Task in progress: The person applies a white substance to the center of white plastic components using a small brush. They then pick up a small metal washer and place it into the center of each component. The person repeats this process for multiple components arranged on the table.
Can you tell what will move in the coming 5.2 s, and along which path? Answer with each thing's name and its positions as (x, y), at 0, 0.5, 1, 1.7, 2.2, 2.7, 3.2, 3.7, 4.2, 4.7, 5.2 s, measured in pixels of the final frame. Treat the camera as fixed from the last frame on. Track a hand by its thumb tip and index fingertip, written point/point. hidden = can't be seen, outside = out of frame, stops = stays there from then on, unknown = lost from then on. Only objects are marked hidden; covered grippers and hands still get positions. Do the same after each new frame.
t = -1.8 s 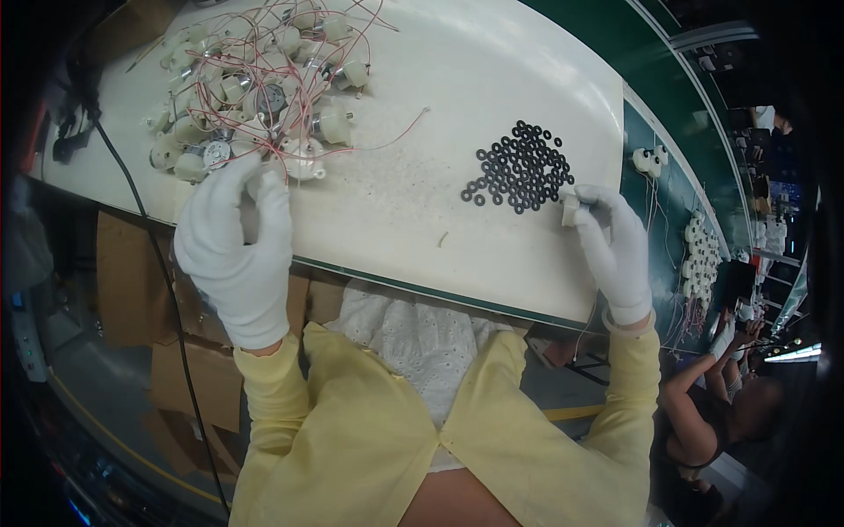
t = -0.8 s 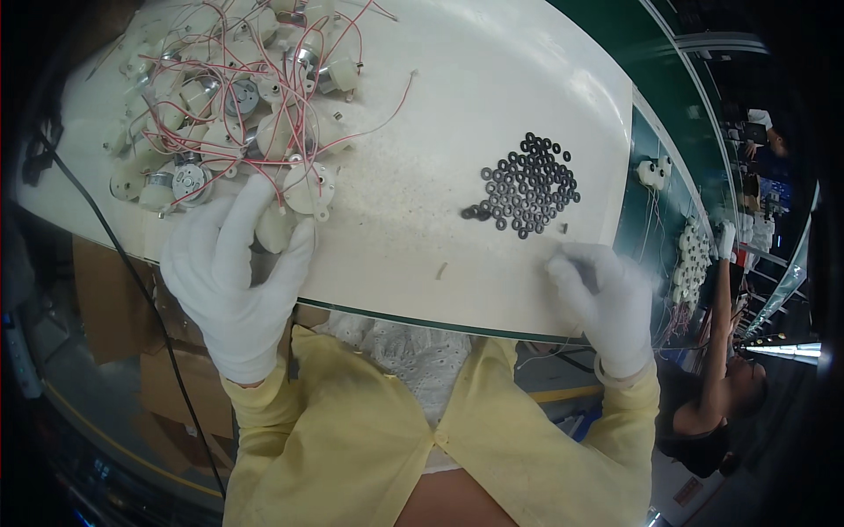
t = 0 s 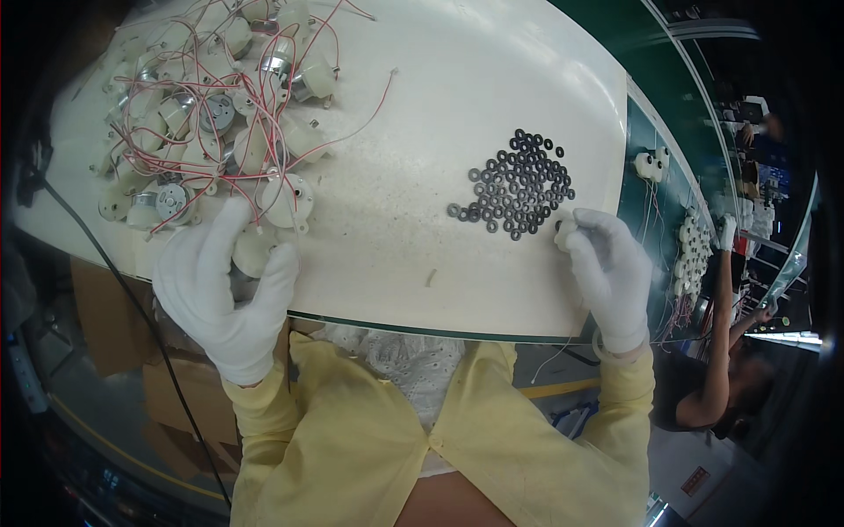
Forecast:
white geared motor with red wires: (566, 233) (565, 258) (604, 237) (653, 186) stops
white geared motor with red wires: (253, 252) (233, 277) (157, 346) (251, 374) (486, 420) (629, 368) (583, 223) (592, 203) (586, 198) (584, 244) (646, 201)
white geared motor with red wires: (286, 200) (286, 200) (286, 200) (286, 200) (286, 200) (286, 200) (303, 207) (319, 214) (312, 223) (305, 231) (298, 240)
left hand: (287, 244)/(241, 201) (245, 277)/(187, 226) (132, 394)/(89, 292) (258, 421)/(181, 298) (504, 429)/(492, 343) (426, 293)/(430, 254) (335, 201)/(333, 164) (355, 211)/(362, 174) (343, 237)/(365, 198) (356, 251)/(352, 190) (330, 242)/(338, 180)
right hand: (568, 237)/(576, 220) (569, 255)/(576, 241) (610, 254)/(630, 224) (653, 263)/(673, 239) (444, 430)/(461, 365) (626, 384)/(614, 255) (581, 230)/(586, 198) (593, 208)/(589, 177) (590, 222)/(589, 188) (578, 250)/(587, 230) (633, 237)/(645, 224)

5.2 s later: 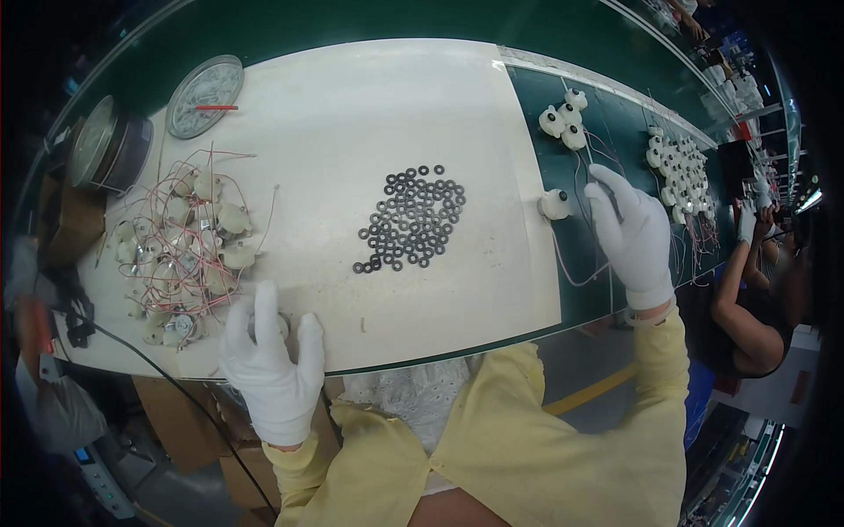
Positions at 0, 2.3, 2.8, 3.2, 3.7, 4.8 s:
white geared motor with red wires: (274, 327) (500, 202) (500, 203) (474, 197) (497, 221) (538, 237)
white geared motor with red wires: (239, 254) (325, 305) (297, 293) (315, 280) (311, 276) (309, 275)
left hand: (296, 321)/(272, 281) (329, 294)/(308, 256) (308, 316)/(287, 299) (340, 304)/(290, 260) (323, 286)/(294, 247) (325, 275)/(297, 253)
right hand: (579, 197)/(587, 177) (511, 190)/(496, 178) (507, 191)/(506, 181) (497, 202)/(484, 186) (527, 224)/(508, 213) (545, 254)/(541, 215)

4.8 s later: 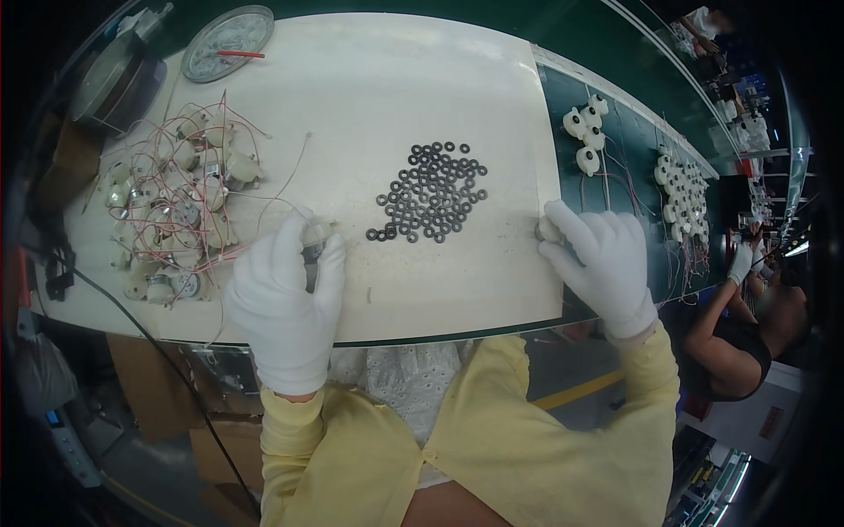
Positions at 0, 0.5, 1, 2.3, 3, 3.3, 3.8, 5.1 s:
white geared motor with red wires: (550, 229) (568, 156) stops
white geared motor with red wires: (316, 237) (314, 251) (377, 347) (529, 249) (549, 252) (549, 252) hidden hidden
white geared motor with red wires: (243, 167) (243, 167) (243, 167) hidden (295, 245) (295, 245) (296, 249) (297, 255)
left hand: (331, 240)/(307, 212) (333, 255)/(303, 230) (404, 346)/(370, 293) (299, 235)/(292, 192) (309, 244)/(282, 202) (313, 245)/(287, 206) (304, 247)/(282, 205) (318, 250)/(287, 210)
right hand: (551, 248)/(554, 209) (599, 175)/(599, 134) (377, 346)/(375, 323) (532, 266)/(524, 232) (413, 334)/(417, 331) (464, 345)/(476, 343) (498, 270)/(481, 237) (433, 245)/(396, 215)

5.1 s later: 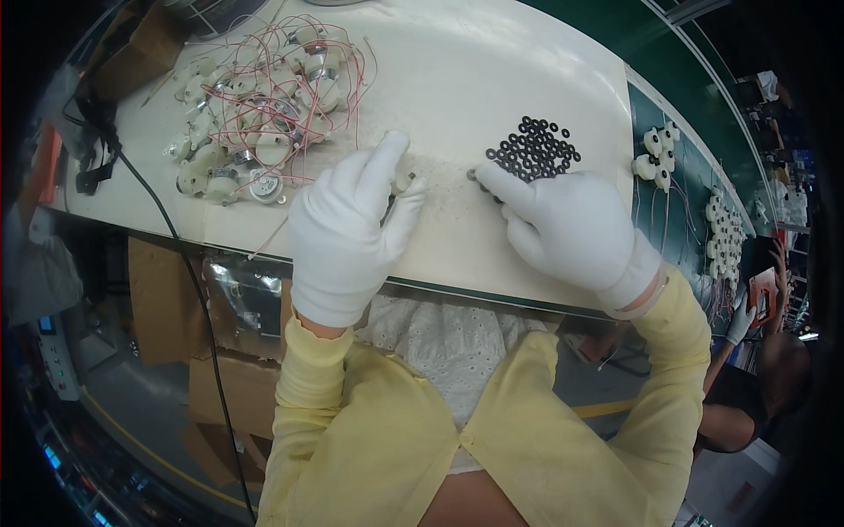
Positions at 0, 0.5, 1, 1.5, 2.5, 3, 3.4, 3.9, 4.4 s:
white geared motor with red wires: hidden (619, 249) (606, 262) (597, 250) (582, 193) (588, 253) (613, 231) (619, 230) (657, 194)
white geared motor with red wires: (400, 180) (396, 183) (393, 187) (393, 185) (400, 192) (396, 192) (390, 186) (384, 185) (380, 187)
left hand: (414, 186)/(399, 136) (408, 190)/(396, 134) (404, 193)/(398, 137) (406, 192)/(398, 134) (398, 202)/(397, 143) (408, 203)/(397, 139) (401, 198)/(391, 139) (395, 190)/(388, 135) (391, 195)/(383, 140)
right hand: (523, 210)/(496, 174) (627, 247)/(638, 210) (606, 268)/(601, 232) (599, 266)/(600, 216) (582, 200)/(584, 173) (592, 258)/(595, 232) (619, 230)/(618, 205) (615, 236)/(629, 219) (668, 178)/(674, 161)

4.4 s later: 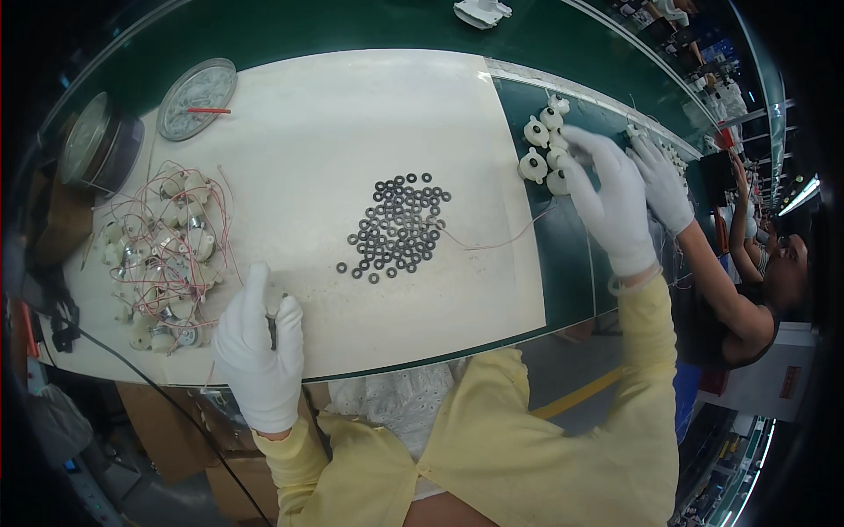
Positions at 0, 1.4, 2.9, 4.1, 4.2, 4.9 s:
white geared motor with red wires: (274, 302) (278, 302) (499, 307) (483, 211) (483, 211) (476, 218)
white geared motor with red wires: (187, 336) (187, 336) (193, 326) (234, 345) stops
left hand: (289, 301)/(259, 262) (292, 299)/(262, 262) (189, 325)/(170, 309) (244, 309)/(232, 294) stops
right hand: (565, 163)/(567, 141) (569, 106)/(561, 103) (504, 328)/(511, 305) (489, 188)/(474, 190) (487, 190)/(476, 190) (477, 210)/(472, 197)

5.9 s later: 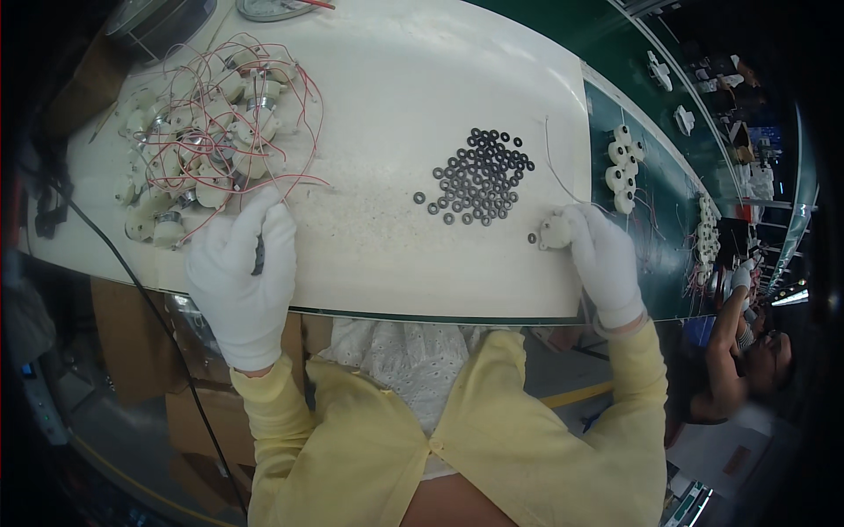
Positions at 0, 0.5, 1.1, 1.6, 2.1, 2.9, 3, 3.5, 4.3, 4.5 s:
right hand: (563, 223)/(563, 212) (572, 239)/(570, 216) (566, 248)/(564, 219) (545, 244)/(560, 215) (568, 271)/(583, 248) (558, 254)/(559, 227) (559, 256)/(557, 228) (555, 253)/(555, 220) (561, 255)/(549, 237) (556, 251)/(548, 237)

